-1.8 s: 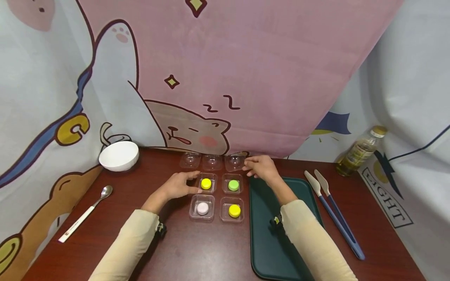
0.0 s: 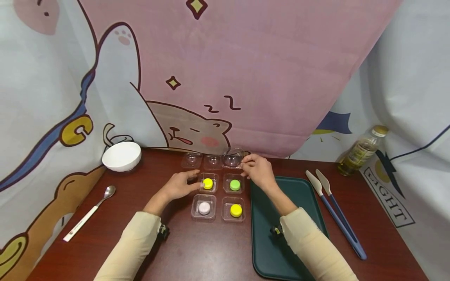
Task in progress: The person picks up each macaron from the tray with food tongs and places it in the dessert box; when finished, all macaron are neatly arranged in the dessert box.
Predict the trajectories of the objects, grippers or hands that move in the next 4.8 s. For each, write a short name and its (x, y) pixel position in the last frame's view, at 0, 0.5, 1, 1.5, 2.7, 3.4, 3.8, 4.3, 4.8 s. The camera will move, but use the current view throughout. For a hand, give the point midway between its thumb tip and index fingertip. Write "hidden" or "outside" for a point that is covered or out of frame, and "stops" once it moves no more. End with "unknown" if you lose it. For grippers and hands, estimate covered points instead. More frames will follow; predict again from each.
clear plastic dome lid: (233, 158) (225, 162) (223, 164) (222, 166) (215, 174) (208, 180) stops
left hand: (206, 177) (215, 162) (220, 165) (220, 166) (214, 174) (208, 177) (209, 179) stops
right hand: (247, 165) (243, 165) (239, 164) (236, 167) (227, 176) (220, 179) (220, 180) stops

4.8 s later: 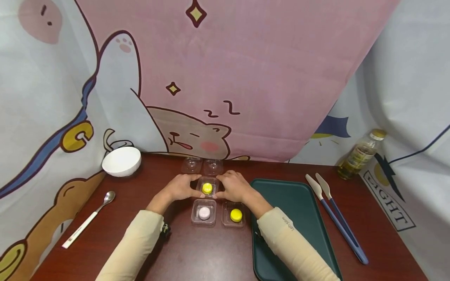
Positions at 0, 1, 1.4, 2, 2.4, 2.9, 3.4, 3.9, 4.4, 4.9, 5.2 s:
clear plastic dome lid: (192, 165) (192, 165) (192, 165) (192, 165) (192, 165) (192, 165) (193, 165) (191, 164) (216, 164) (226, 165) (232, 167)
left hand: (207, 186) (206, 185) (206, 185) (203, 181) (181, 169) (186, 169) (189, 168) (188, 167) (212, 166) (223, 167) (230, 171)
right hand: (219, 187) (218, 187) (218, 188) (222, 185) (239, 184) (245, 188) (245, 188) (244, 188) (244, 188) (242, 174) (241, 172)

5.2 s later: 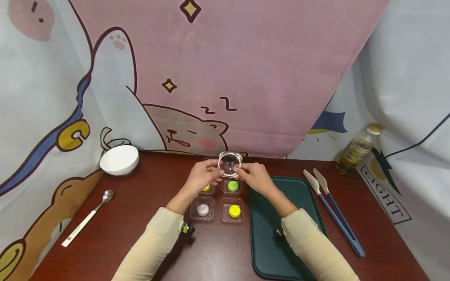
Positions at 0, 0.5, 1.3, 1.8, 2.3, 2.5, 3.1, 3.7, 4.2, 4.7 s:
clear plastic dome lid: (230, 164) (233, 167) (231, 169) (232, 173) (232, 175) (232, 177) (232, 182) stops
left hand: (228, 168) (233, 167) (232, 166) (234, 170) (231, 175) (231, 176) (231, 181) (231, 183) stops
right hand: (238, 169) (244, 164) (244, 170) (244, 173) (244, 175) (244, 177) (243, 182) stops

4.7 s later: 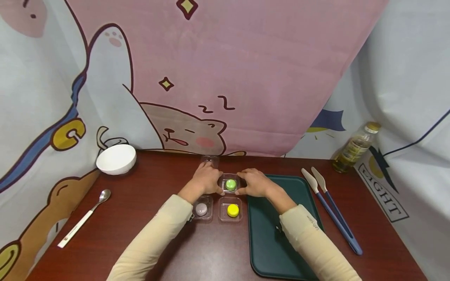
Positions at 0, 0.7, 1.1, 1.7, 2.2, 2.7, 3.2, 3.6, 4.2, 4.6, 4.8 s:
left hand: (228, 185) (228, 185) (229, 185) (229, 183) (220, 165) (198, 157) (204, 164) (205, 166) (206, 166) (203, 164) (204, 163)
right hand: (241, 183) (242, 183) (242, 183) (242, 183) (245, 183) (245, 189) (242, 204) (241, 211) stops

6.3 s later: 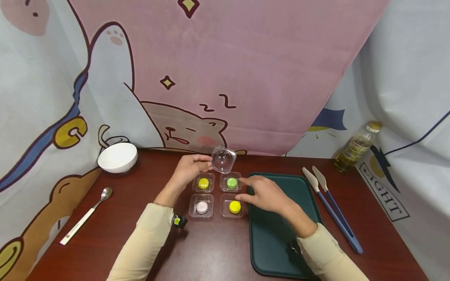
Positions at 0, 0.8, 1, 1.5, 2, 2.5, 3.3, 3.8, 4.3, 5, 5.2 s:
clear plastic dome lid: (223, 160) (233, 164) (232, 165) (233, 166) (232, 173) (234, 178) (234, 190) (234, 203) stops
left hand: (216, 163) (228, 167) (228, 164) (231, 167) (230, 167) (233, 173) (232, 189) (231, 201) (231, 204) stops
right hand: (242, 189) (247, 165) (247, 164) (246, 166) (246, 172) (247, 178) (245, 190) (244, 203) (244, 206) stops

